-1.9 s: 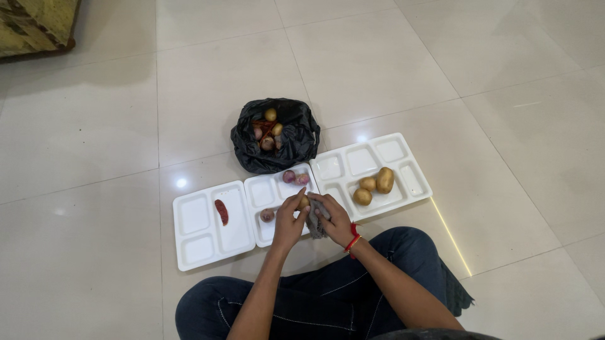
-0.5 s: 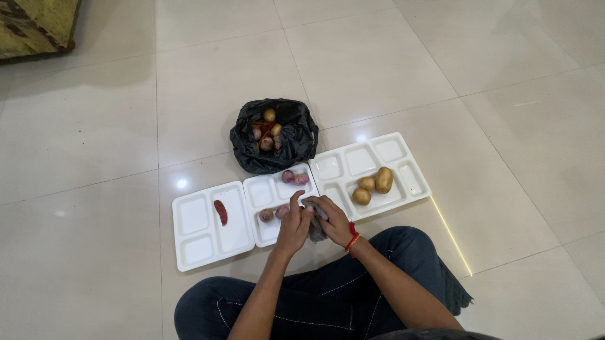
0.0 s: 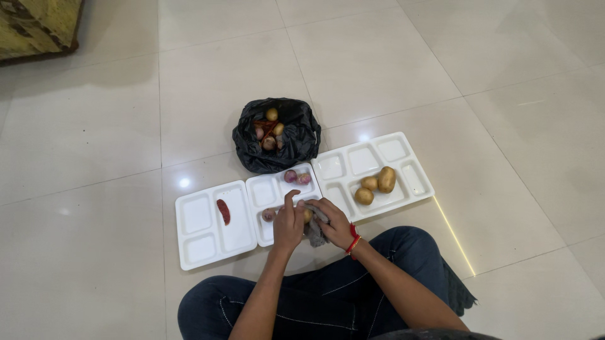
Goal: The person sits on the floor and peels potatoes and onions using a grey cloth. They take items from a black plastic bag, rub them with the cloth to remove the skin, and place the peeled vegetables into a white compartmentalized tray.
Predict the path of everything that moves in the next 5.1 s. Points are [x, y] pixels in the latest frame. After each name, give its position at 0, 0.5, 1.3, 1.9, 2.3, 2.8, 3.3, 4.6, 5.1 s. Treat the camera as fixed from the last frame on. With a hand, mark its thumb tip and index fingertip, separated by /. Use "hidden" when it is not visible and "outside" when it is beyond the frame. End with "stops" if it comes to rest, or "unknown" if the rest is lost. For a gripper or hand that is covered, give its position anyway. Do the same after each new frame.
left hand: [301, 202]/[299, 191] [308, 202]/[303, 197] [301, 202]/[306, 207] [301, 203]/[307, 208] [303, 204]/[311, 204] [296, 198]/[303, 207] [302, 199]/[306, 202] [300, 199]/[306, 200] [303, 201]/[307, 212]

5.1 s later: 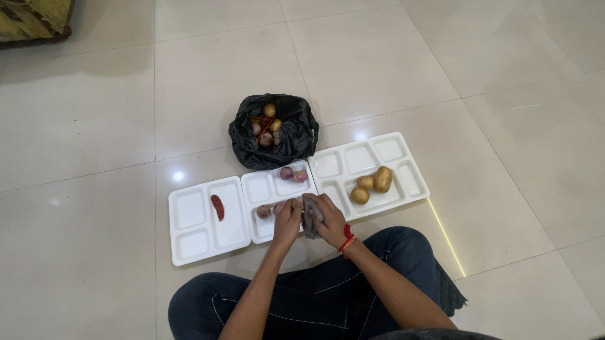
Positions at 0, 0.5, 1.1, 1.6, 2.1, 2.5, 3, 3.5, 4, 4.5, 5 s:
grey wiping cloth: [311, 216] [315, 213] [309, 220] [310, 219] [316, 216] [315, 217] [311, 217] [306, 225] [313, 219] [325, 219] [328, 219]
small round potato: [300, 207] [303, 204] hidden hidden [305, 206] [305, 206] [300, 207] [301, 206] [302, 205] [309, 202] [315, 207]
left hand: [300, 198]/[303, 209] [302, 201]/[306, 203] [296, 200]/[302, 199] [298, 199]/[302, 196] [306, 202]/[311, 203] [300, 201]/[309, 202] [298, 199]/[303, 213] [290, 198]/[304, 203] [296, 201]/[306, 201] [312, 208]/[307, 194] [313, 215]/[309, 203]
right hand: [312, 211]/[306, 193] [315, 205]/[311, 188] [310, 216]/[302, 198] [312, 213]/[306, 195] [317, 206]/[312, 190] [315, 209]/[310, 192] [313, 213]/[306, 194] [312, 222]/[303, 198] [315, 213]/[307, 192] [324, 210]/[315, 194] [326, 209]/[315, 193]

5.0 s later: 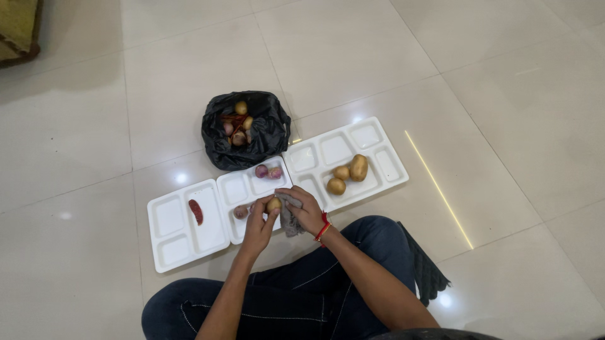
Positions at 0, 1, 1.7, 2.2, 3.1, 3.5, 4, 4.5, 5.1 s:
grey wiping cloth: [290, 215] [319, 188] [294, 192] [253, 196] [258, 185] [263, 188] [263, 188] [265, 188] [266, 213]
small round potato: [273, 205] [334, 196] stops
small pinkish onion: [239, 138] [239, 138] [239, 138] [239, 138] [239, 138] [239, 138] [239, 138] [233, 131] [258, 208]
small grey scrap: [249, 135] [249, 135] [249, 135] hidden hidden hidden [206, 101] [212, 122] [212, 122]
left hand: [277, 211]/[274, 199] [339, 200]/[334, 181] [241, 152]/[231, 142] [202, 142]/[198, 123] [225, 136]/[220, 131] [230, 138]/[232, 132] [227, 123]/[222, 117] [237, 135]/[230, 128] [259, 210]/[255, 201]
right hand: [288, 206]/[276, 190] [319, 178]/[316, 160] [291, 192]/[289, 171] [252, 197]/[252, 177] [253, 188]/[252, 169] [258, 191]/[257, 172] [259, 190]/[258, 171] [262, 187]/[263, 171] [271, 211]/[256, 197]

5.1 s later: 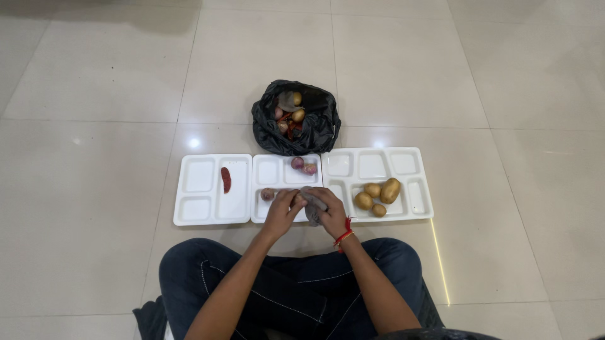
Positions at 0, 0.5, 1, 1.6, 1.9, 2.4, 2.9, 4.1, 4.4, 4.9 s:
grey wiping cloth: [313, 207] [308, 223] [310, 217] stops
left hand: [305, 202]/[300, 191] [301, 211]/[296, 199] [303, 207]/[303, 196] [296, 199]/[300, 196] [291, 195]/[302, 199] [302, 204]/[305, 190] [298, 199]/[303, 196] [304, 210]/[300, 198] [304, 208]/[299, 197] [302, 204]/[298, 196]
right hand: [317, 206]/[307, 188] [313, 221]/[305, 203] [314, 210]/[310, 194] [313, 215]/[305, 195] [313, 214]/[305, 194] [316, 213]/[312, 192] [316, 217]/[304, 198] [317, 214]/[306, 195] [313, 214]/[305, 197] [312, 210]/[308, 196]

